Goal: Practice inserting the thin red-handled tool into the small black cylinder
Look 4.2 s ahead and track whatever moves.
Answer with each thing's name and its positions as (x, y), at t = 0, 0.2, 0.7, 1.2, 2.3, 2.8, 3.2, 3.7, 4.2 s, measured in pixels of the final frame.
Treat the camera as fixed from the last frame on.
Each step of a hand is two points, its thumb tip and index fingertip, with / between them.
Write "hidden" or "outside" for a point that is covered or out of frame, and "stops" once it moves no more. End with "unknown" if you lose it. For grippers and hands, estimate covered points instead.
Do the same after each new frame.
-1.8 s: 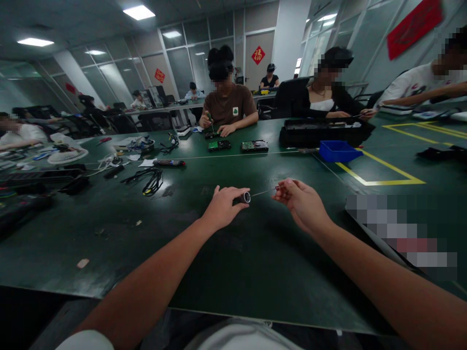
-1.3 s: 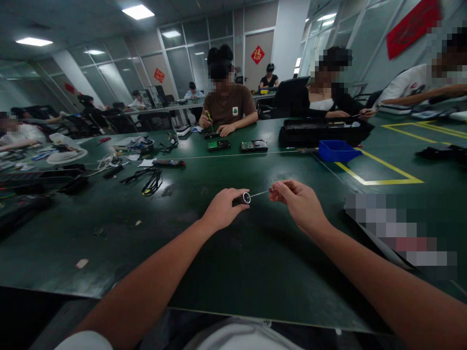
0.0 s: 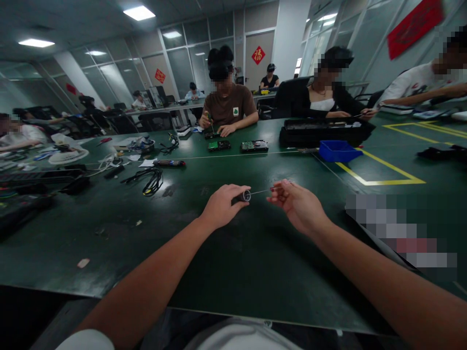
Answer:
left hand: (246, 203)/(250, 189) (244, 204)/(248, 191) (247, 206)/(251, 192) (247, 207)/(251, 194) (244, 205)/(249, 192) (247, 209)/(252, 196) (245, 206)/(248, 195) (253, 200)/(247, 192) (262, 216)/(258, 211)
right hand: (280, 179)/(276, 186) (283, 176)/(281, 185) (276, 181)/(273, 187) (273, 186)/(271, 190) (278, 180)/(273, 185) (274, 184)/(269, 190) (274, 185)/(272, 189) (280, 181)/(276, 186) (280, 181)/(277, 186)

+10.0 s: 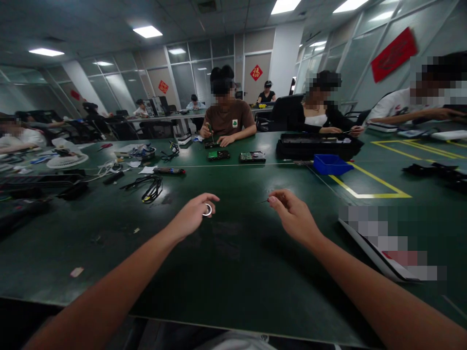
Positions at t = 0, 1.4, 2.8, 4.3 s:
small black cylinder: (207, 209) (244, 212) (242, 207) (243, 207)
left hand: (209, 208)/(219, 201) (248, 220)/(252, 206) (245, 214)/(249, 201) (247, 214)/(250, 200)
right hand: (270, 198)/(267, 197) (270, 198)/(269, 204) (281, 188)/(277, 197) (280, 189)/(275, 195)

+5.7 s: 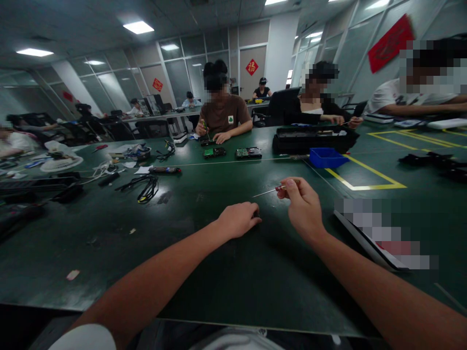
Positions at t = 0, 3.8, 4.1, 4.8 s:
thin red-handled screwdriver: (277, 189) (266, 198) stops
small black cylinder: hidden hidden (34, 228) (187, 193)
right hand: (288, 179)/(281, 184) (273, 186)/(268, 193) stops

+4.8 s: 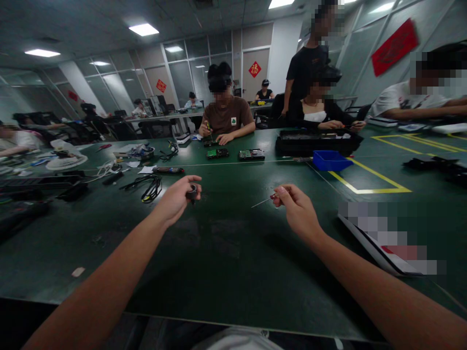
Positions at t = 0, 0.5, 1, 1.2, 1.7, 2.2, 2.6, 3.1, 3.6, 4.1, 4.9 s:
thin red-handled screwdriver: (271, 197) (273, 203) (262, 201) (263, 200) (262, 203) (260, 205) (261, 205) (264, 201) (265, 200) (264, 202) (268, 201)
small black cylinder: (192, 193) (241, 215) (238, 207) stops
left hand: (194, 190)/(200, 180) (244, 222)/(249, 205) (242, 214)/(245, 200) stops
right hand: (278, 187)/(274, 192) (276, 190)/(275, 199) (268, 196)/(265, 196) (269, 196)/(265, 195) (266, 195)/(271, 209) (263, 202)/(268, 210) (267, 200)/(259, 207) (274, 189)/(270, 194) (272, 191)/(269, 195) (268, 196)/(267, 201) (275, 187)/(274, 195)

